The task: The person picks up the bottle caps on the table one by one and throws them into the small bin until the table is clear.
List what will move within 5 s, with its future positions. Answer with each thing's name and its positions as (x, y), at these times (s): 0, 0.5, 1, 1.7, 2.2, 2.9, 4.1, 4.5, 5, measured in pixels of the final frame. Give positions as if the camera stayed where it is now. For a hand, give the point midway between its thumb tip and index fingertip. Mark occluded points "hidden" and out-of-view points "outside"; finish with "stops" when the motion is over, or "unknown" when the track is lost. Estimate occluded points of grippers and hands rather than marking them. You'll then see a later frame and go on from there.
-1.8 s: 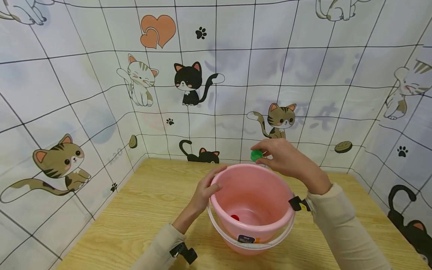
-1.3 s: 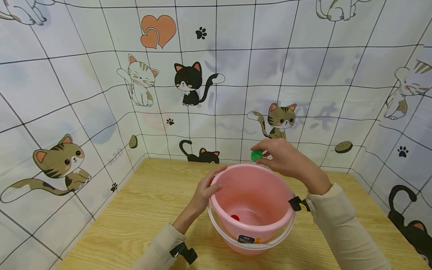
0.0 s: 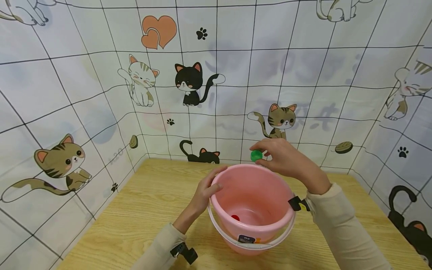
right hand: (257, 158) (257, 157) (266, 161) (291, 170) (312, 180) (322, 191) (335, 198) stops

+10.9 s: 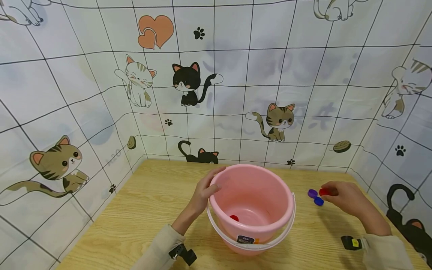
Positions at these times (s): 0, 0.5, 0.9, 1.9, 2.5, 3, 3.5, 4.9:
red bottle cap: (324, 192) (322, 191) (321, 190) (318, 188) (316, 187) (314, 186) (311, 185) (294, 171)
right hand: (325, 194) (323, 193) (321, 193) (318, 191) (315, 190) (312, 189) (309, 188) (294, 174)

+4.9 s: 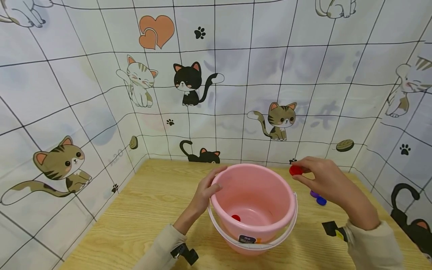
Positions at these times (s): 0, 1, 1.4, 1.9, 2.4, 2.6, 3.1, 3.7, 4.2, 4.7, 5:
red bottle cap: (296, 170) (278, 161) (273, 157) (266, 156) (261, 157) stops
right hand: (295, 174) (278, 164) (273, 161) (266, 159) (262, 160) stops

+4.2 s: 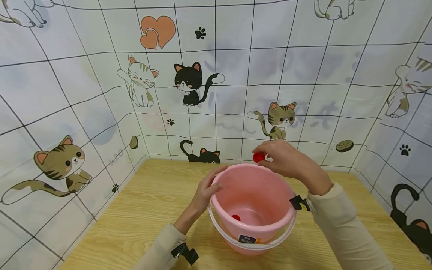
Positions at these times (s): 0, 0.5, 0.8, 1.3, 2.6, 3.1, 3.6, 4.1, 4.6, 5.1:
right hand: (259, 161) (259, 160) (259, 160) (259, 159) (290, 164) (304, 174) (314, 184) (318, 184) (324, 187) (327, 192)

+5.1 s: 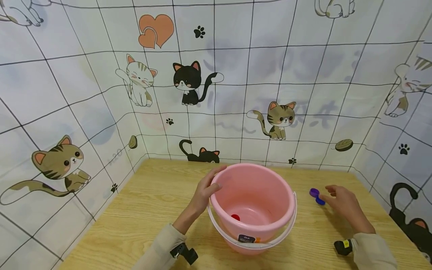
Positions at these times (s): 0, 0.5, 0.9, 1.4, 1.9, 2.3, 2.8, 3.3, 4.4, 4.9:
blue bottle cap: (321, 201) (321, 201) (320, 199) (320, 199) (320, 200) (321, 199) (322, 199) (323, 199) (324, 195) (324, 192)
right hand: (326, 191) (327, 194) (326, 197) (324, 199) (323, 200) (324, 200) (325, 198) (326, 199) (325, 194) (325, 192)

